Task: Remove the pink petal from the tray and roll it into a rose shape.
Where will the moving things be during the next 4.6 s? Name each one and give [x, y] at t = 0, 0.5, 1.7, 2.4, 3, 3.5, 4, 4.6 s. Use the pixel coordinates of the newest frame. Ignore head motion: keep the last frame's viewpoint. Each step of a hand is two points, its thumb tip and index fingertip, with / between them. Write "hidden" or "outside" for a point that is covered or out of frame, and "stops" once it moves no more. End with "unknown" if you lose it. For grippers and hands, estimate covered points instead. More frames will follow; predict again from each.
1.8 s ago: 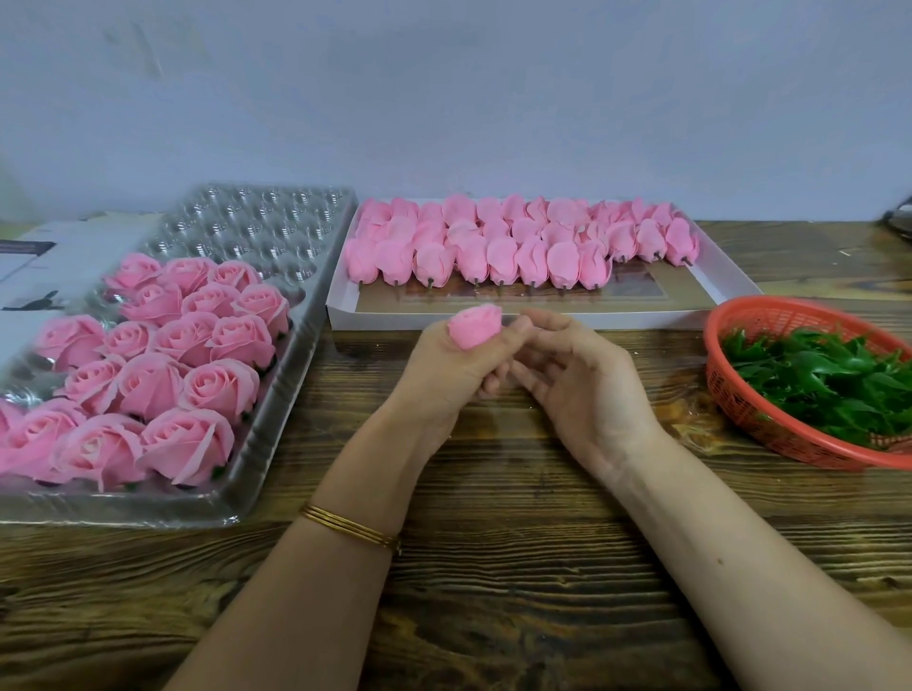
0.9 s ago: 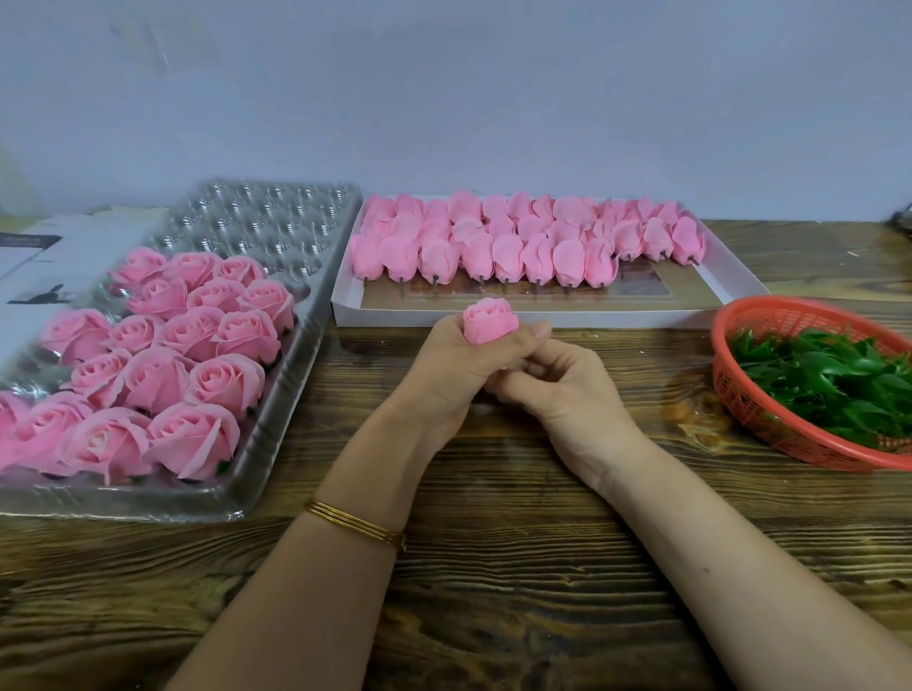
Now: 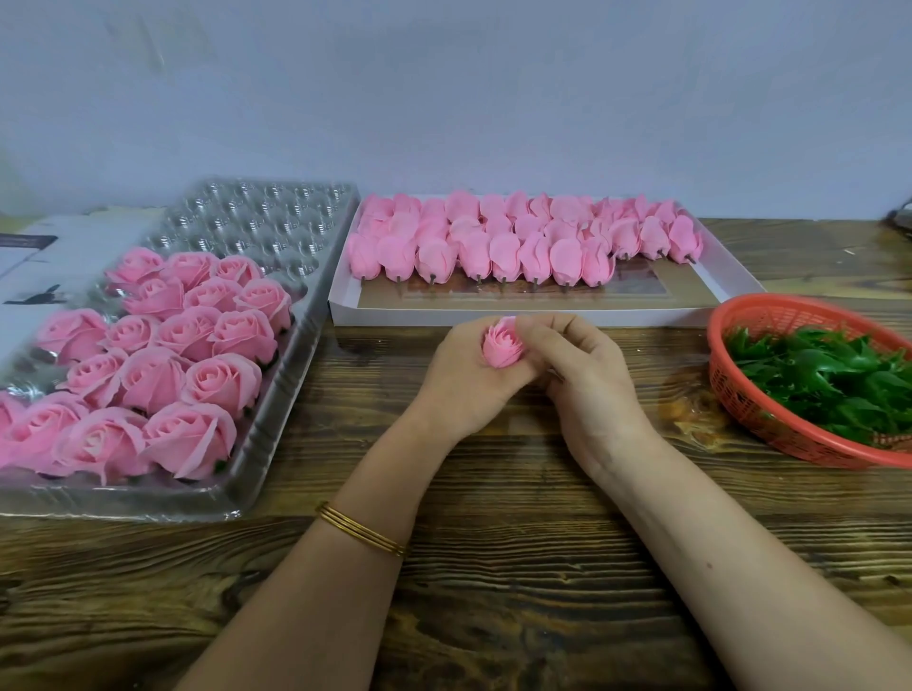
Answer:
pink artificial rose: [502, 343] [502, 350] [485, 325] stops
left hand: [546, 352]/[545, 340] [548, 357]/[538, 355] [532, 322]/[509, 344] [552, 333]/[529, 356] [548, 323]/[535, 341] [539, 319]/[531, 336] [555, 329]/[540, 346] [555, 335]/[537, 347]
right hand: [510, 327]/[513, 328] [506, 336]/[508, 338] [474, 388]/[484, 347] [483, 386]/[478, 366] [481, 383]/[481, 347] [475, 381]/[481, 353] [480, 383]/[475, 328] [478, 382]/[468, 329]

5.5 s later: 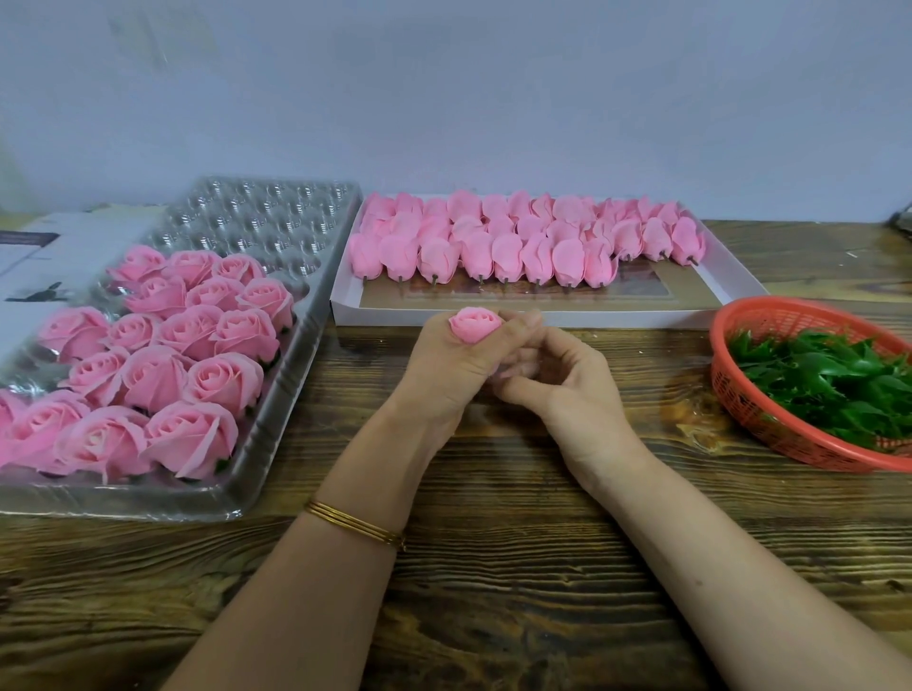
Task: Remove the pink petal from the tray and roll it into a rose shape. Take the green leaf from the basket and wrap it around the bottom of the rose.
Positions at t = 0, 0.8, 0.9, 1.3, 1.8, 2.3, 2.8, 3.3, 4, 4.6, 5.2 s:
pink artificial rose: [475, 326] [496, 346] [496, 347] [501, 345] [489, 337] [481, 333] [480, 333] [480, 333] [479, 331] [459, 321] [475, 328]
green plastic leaf calyx: hidden hidden hidden hidden hidden hidden hidden [794, 303] [704, 262] [542, 368] [504, 386]
left hand: [543, 320]/[531, 337] [551, 357]/[556, 365] [552, 359]/[564, 362] [557, 350]/[556, 370] [548, 336]/[520, 356] [538, 333]/[511, 351] [538, 334]/[515, 349] [537, 333]/[514, 350] [536, 328]/[511, 347] [509, 295]/[505, 333] [518, 288]/[508, 344]
right hand: [489, 386]/[491, 344] [501, 335]/[508, 339] [502, 336]/[507, 341] [513, 326]/[515, 341] [733, 286]/[734, 277] [742, 339]/[757, 347] [759, 345]/[760, 354] [768, 300]/[770, 312] [668, 263]/[725, 218] [506, 380]/[523, 356] [475, 409]/[498, 371]

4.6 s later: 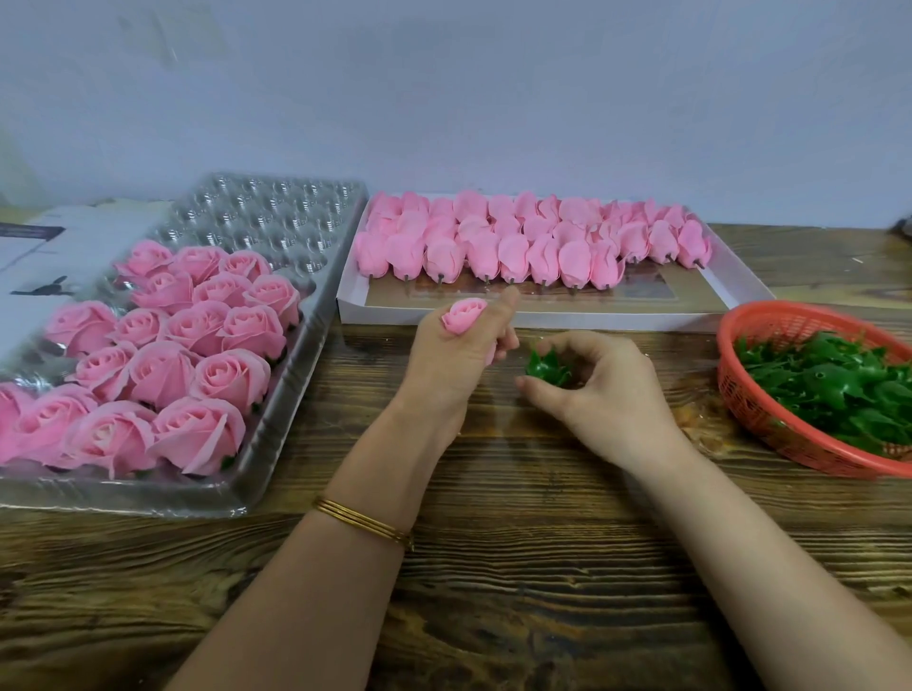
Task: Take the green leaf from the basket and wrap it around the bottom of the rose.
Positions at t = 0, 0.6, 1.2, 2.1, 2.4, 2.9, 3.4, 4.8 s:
pink artificial rose: [467, 321] [484, 328] stops
green plastic leaf calyx: [549, 369] [510, 386] [509, 376] [501, 372] [503, 371] [504, 370] [503, 371] [497, 369]
left hand: [517, 295]/[514, 333] [526, 288]/[516, 344] [524, 289]/[520, 348] [513, 286]/[514, 344] [515, 285]/[515, 345] [518, 288]/[522, 344] [517, 290]/[521, 347] [512, 287]/[538, 337]
right hand: [513, 380]/[530, 357] [481, 409]/[505, 372] [478, 396]/[495, 365] [503, 389]/[490, 355] [502, 385]/[492, 356] [504, 385]/[497, 353] [503, 389]/[499, 357] [505, 374]/[485, 353]

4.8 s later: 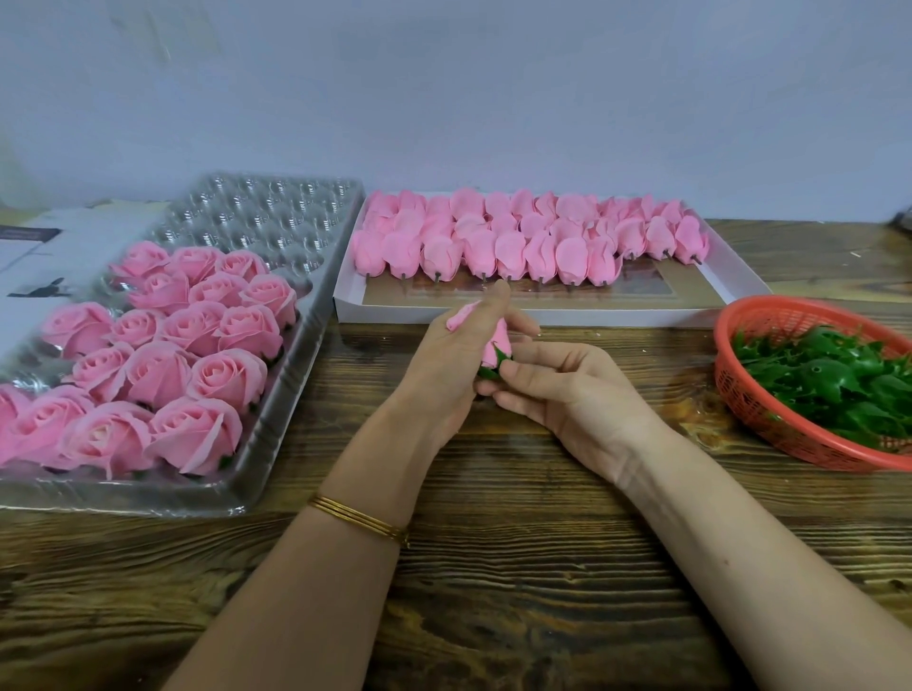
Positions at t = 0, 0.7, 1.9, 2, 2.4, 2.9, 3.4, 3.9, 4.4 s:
pink artificial rose: [480, 328] [490, 331] [487, 331] [488, 332] [490, 333] [508, 325] [496, 330] [500, 329] [504, 330]
left hand: [508, 284]/[534, 334] [524, 297]/[554, 322] [520, 290]/[558, 317] [526, 294]/[561, 321] [533, 307]/[558, 322] [572, 360]/[548, 339] [558, 359]/[558, 330] [554, 350]/[551, 346] [559, 341]/[543, 355]
right hand: [502, 372]/[482, 351] [496, 386]/[497, 351] [501, 383]/[488, 346] [499, 385]/[486, 348] [494, 388]/[482, 353] [502, 375]/[507, 344] [492, 389]/[490, 345] [495, 388]/[511, 327] [544, 316]/[549, 302]

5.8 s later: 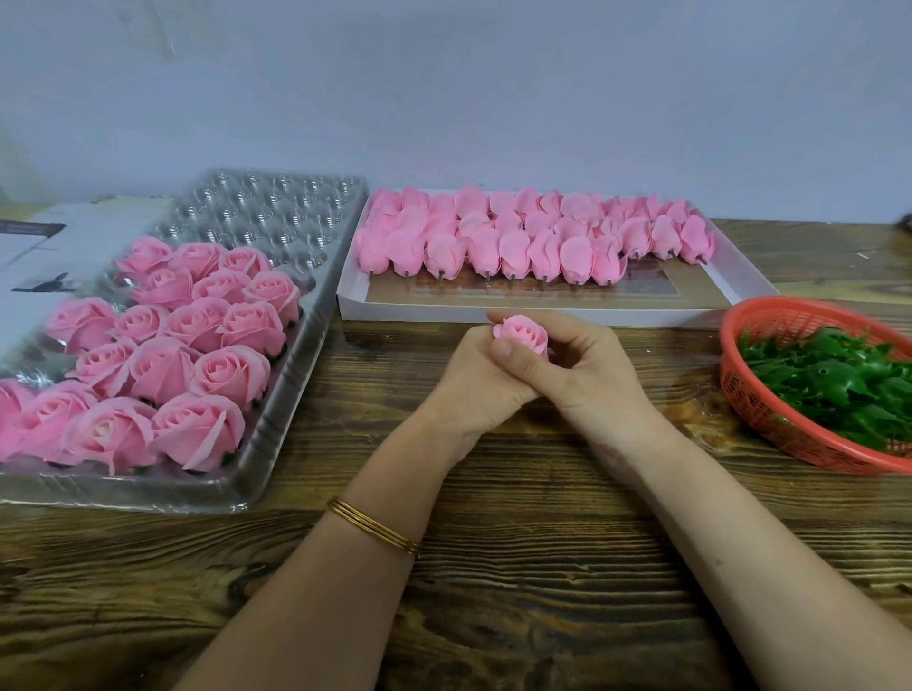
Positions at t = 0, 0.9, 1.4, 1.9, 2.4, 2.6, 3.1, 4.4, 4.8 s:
pink artificial rose: [522, 336] [542, 365] [543, 355] [530, 340] [520, 348] [522, 347] [521, 337] [550, 370] [545, 363]
left hand: [547, 383]/[550, 378] [571, 408]/[559, 388] [573, 410]/[579, 373] [571, 389]/[563, 384] [554, 370]/[563, 368] [546, 352]/[554, 365] [538, 355]/[550, 360] [590, 422]/[595, 366] [592, 417]/[583, 385]
right hand: [497, 346]/[489, 314] [528, 351]/[522, 340] [501, 368]/[494, 347] [505, 340]/[481, 323] [519, 302]/[494, 321] [507, 312]/[487, 322] [490, 329]/[500, 356] [523, 362]/[520, 355] [515, 360]/[494, 357]

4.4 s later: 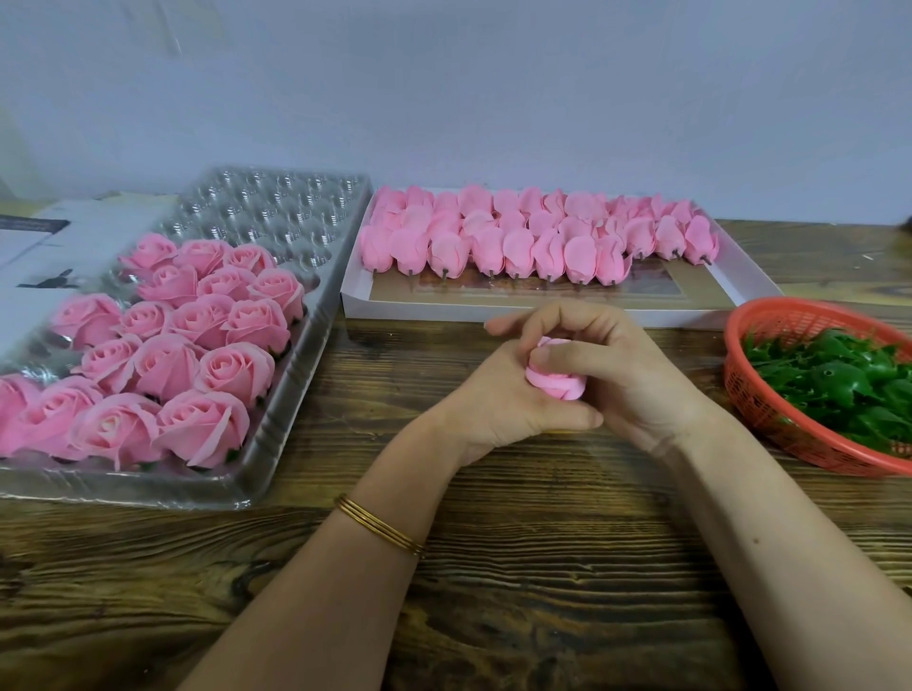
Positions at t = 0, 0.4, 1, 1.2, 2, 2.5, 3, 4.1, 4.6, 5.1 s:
pink artificial rose: [554, 369] [550, 362] [534, 344] [535, 344] [541, 344] [534, 346] [532, 347] [534, 346] [534, 345] [513, 329]
left hand: [594, 422]/[600, 365] [597, 417]/[588, 385] [567, 396]/[569, 378] [566, 397]/[570, 381] [558, 369]/[572, 365] [566, 382]/[560, 358] [561, 372]/[575, 369] [566, 390]/[552, 371] [563, 388]/[547, 370] [559, 364]/[559, 347]
right hand: [528, 361]/[525, 354] [520, 359]/[499, 356] [501, 363]/[474, 321] [512, 351]/[484, 318] [500, 338]/[511, 330] [535, 304]/[521, 312] [509, 318]/[514, 325] [552, 310]/[544, 313] [536, 323]/[524, 318] [556, 340]/[533, 318]

